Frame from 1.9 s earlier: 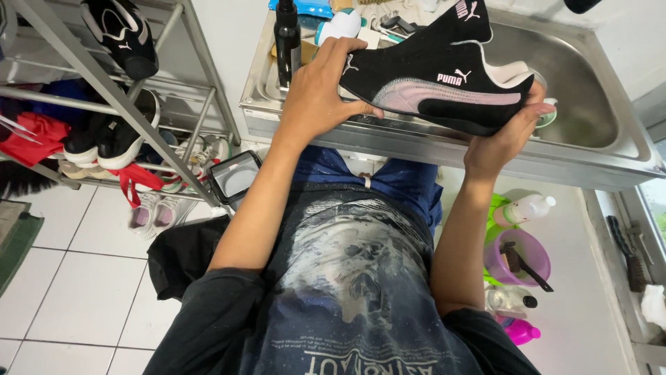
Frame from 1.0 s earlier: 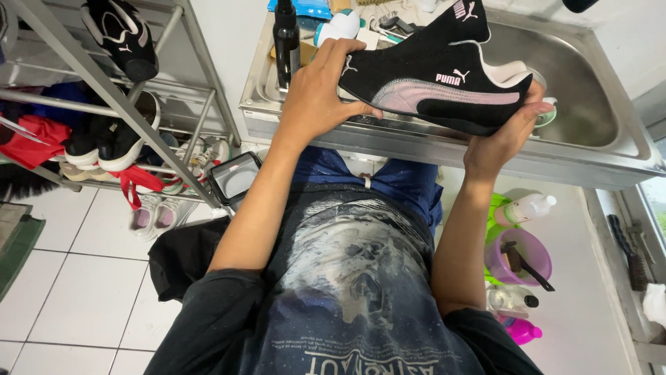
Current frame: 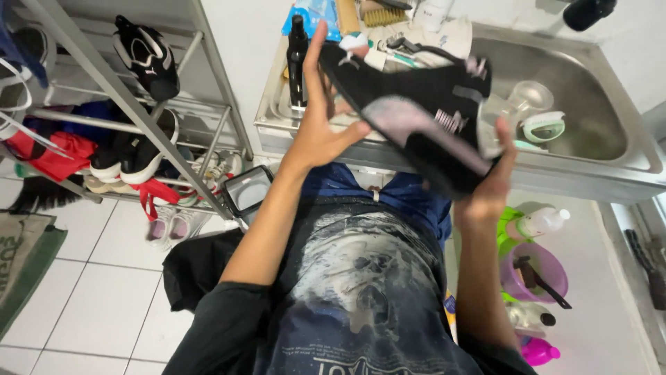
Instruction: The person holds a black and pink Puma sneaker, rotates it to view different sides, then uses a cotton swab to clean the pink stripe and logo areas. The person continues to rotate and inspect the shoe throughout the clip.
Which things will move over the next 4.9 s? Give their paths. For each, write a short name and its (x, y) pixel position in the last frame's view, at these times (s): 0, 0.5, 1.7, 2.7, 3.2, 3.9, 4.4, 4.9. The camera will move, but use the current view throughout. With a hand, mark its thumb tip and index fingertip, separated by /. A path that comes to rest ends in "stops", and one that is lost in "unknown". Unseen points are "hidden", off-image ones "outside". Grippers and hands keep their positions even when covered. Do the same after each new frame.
black and pink Puma sneaker: (418, 115) (370, 189) (374, 188) (367, 151) (363, 157) (364, 186) (380, 182) (368, 203)
white cotton swab: hidden hidden hidden hidden hidden (399, 83) (400, 143) (390, 156)
left hand: (370, 128)/(319, 30) (348, 122)/(365, 92) (382, 88)/(394, 107) (366, 65)/(379, 81) (363, 71)/(375, 87) (352, 85)/(372, 110) (383, 84)/(396, 115) (381, 109)/(390, 129)
right hand: (501, 123)/(458, 122) (396, 286)/(390, 242) outside unknown

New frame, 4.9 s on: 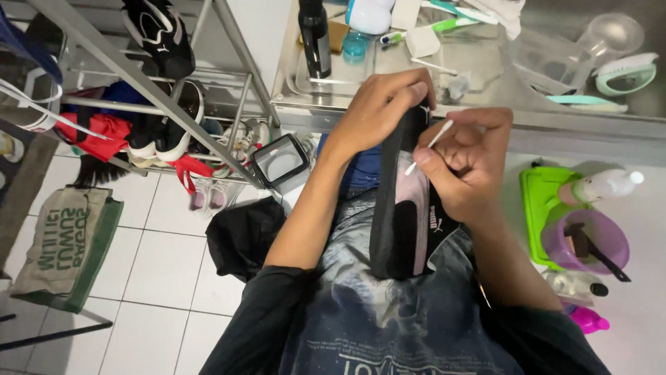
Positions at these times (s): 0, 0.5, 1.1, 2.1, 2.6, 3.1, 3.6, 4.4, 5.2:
white cotton swab: (429, 147) (415, 166) (428, 155) (426, 163) (427, 166) (421, 176) (421, 180) (415, 172) (426, 172)
left hand: (419, 87)/(429, 109) (420, 85)/(437, 93) (426, 83)/(444, 80) (428, 86)/(446, 87) (427, 84)/(445, 85) (425, 83)/(445, 88) (424, 86)/(442, 90) (422, 85)/(445, 78) (421, 86)/(442, 78)
right hand: (420, 150)/(457, 125) (409, 164)/(435, 146) (414, 154)/(455, 128) (410, 163)/(446, 144) (410, 156)/(446, 142) (428, 181)/(422, 174) (427, 183)/(422, 175) (419, 181)/(414, 176) (427, 177)/(424, 174)

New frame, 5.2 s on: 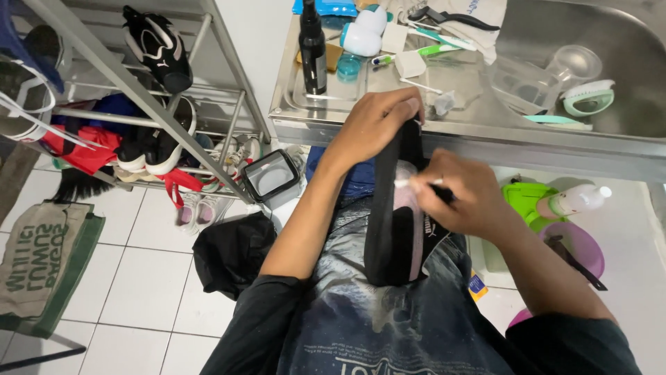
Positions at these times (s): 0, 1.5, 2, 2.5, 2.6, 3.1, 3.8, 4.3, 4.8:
white cotton swab: (416, 182) (465, 165) (481, 169) (416, 176) (414, 173) (408, 182) (412, 183) (411, 178) (408, 178)
left hand: (411, 105)/(430, 97) (410, 104)/(420, 119) (408, 104)/(413, 122) (411, 105)/(418, 123) (413, 104)/(420, 122) (414, 105)/(427, 114) (413, 101)/(425, 116) (411, 102)/(428, 109) (413, 101)/(431, 98)
right hand: (417, 187)/(415, 184) (477, 167)/(471, 162) (497, 162)/(483, 167) (426, 173)/(426, 173) (422, 173)/(425, 172) (407, 180)/(412, 176) (413, 182)/(417, 174) (410, 182)/(416, 175) (407, 184)/(415, 180)

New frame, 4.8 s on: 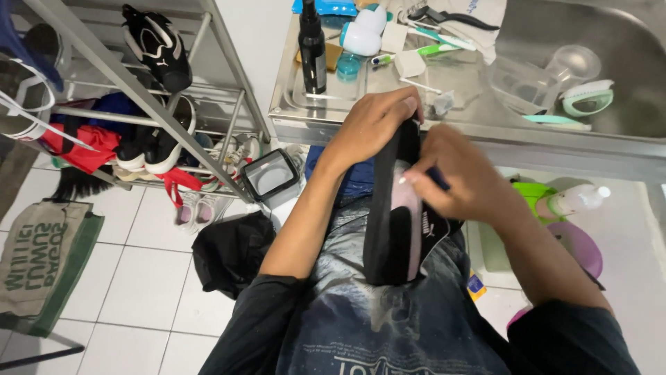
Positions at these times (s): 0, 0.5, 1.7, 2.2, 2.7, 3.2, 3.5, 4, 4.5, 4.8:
black and pink Puma sneaker: (398, 203) (395, 204) (398, 205) (397, 205) (397, 207) (399, 203) (389, 205) (373, 209) (377, 215) (378, 214)
white cotton swab: (407, 179) (403, 184) (399, 182) (400, 188) (403, 191) (412, 172) (414, 186) (389, 210) (394, 215) (394, 215)
left hand: (412, 102)/(429, 99) (413, 104)/(432, 95) (412, 105)/(432, 95) (413, 106)/(431, 92) (415, 103)/(430, 106) (414, 102)/(421, 117) (373, 106)/(389, 118) (337, 131)/(353, 141) (341, 140)/(357, 150) (345, 141)/(359, 152)
right hand: (406, 184)/(414, 181) (403, 186)/(410, 186) (403, 173)/(409, 171) (404, 181)/(413, 179) (406, 186)/(416, 185) (413, 175)/(419, 170) (419, 174)/(427, 179) (393, 201)/(399, 212) (394, 206)/(402, 218) (397, 205)/(407, 218)

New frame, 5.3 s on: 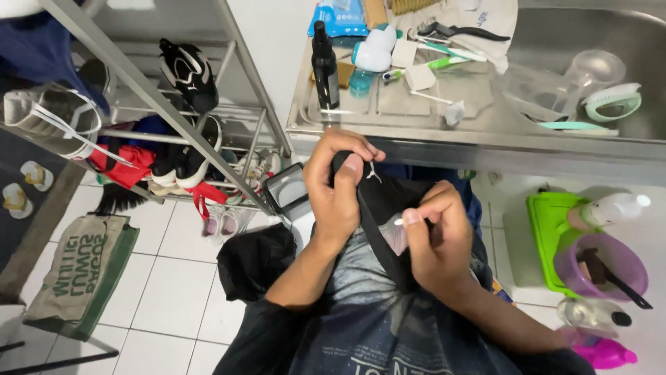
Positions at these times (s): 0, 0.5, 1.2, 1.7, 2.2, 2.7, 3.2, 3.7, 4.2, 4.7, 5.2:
black and pink Puma sneaker: (387, 219) (389, 216) (392, 217) (396, 213) (398, 215) stops
white cotton swab: (407, 221) (409, 215) (402, 222) (401, 224) (416, 219) (421, 215) (425, 214) (432, 210) (434, 206) (426, 211) (425, 208)
left hand: (354, 146)/(368, 158) (358, 146)/(371, 157) (363, 143)/(376, 155) (371, 141)/(385, 154) (377, 139)/(390, 154) (378, 139)/(390, 152) (380, 137)/(392, 152) (381, 137)/(393, 151) (394, 137)/(396, 144) (403, 139)/(407, 150) (402, 140)/(405, 151)
right hand: (406, 210)/(414, 223) (409, 207)/(417, 219) (409, 206)/(416, 220) (407, 209)/(415, 222) (414, 207)/(421, 220) (417, 205)/(420, 219) (419, 205)/(424, 218) (424, 203)/(427, 214) (430, 197)/(432, 205) (423, 203)/(428, 211) (422, 203)/(426, 209)

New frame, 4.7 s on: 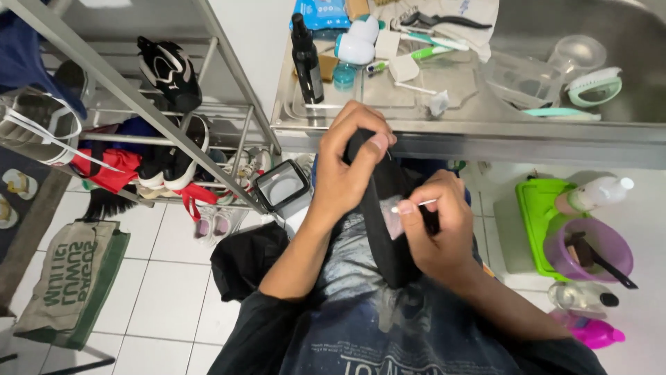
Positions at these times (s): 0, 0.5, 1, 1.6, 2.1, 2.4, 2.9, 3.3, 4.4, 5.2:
white cotton swab: (413, 205) (412, 202) (406, 211) (409, 204) (404, 219) (403, 216) (403, 204) (403, 204) (407, 204) (400, 218)

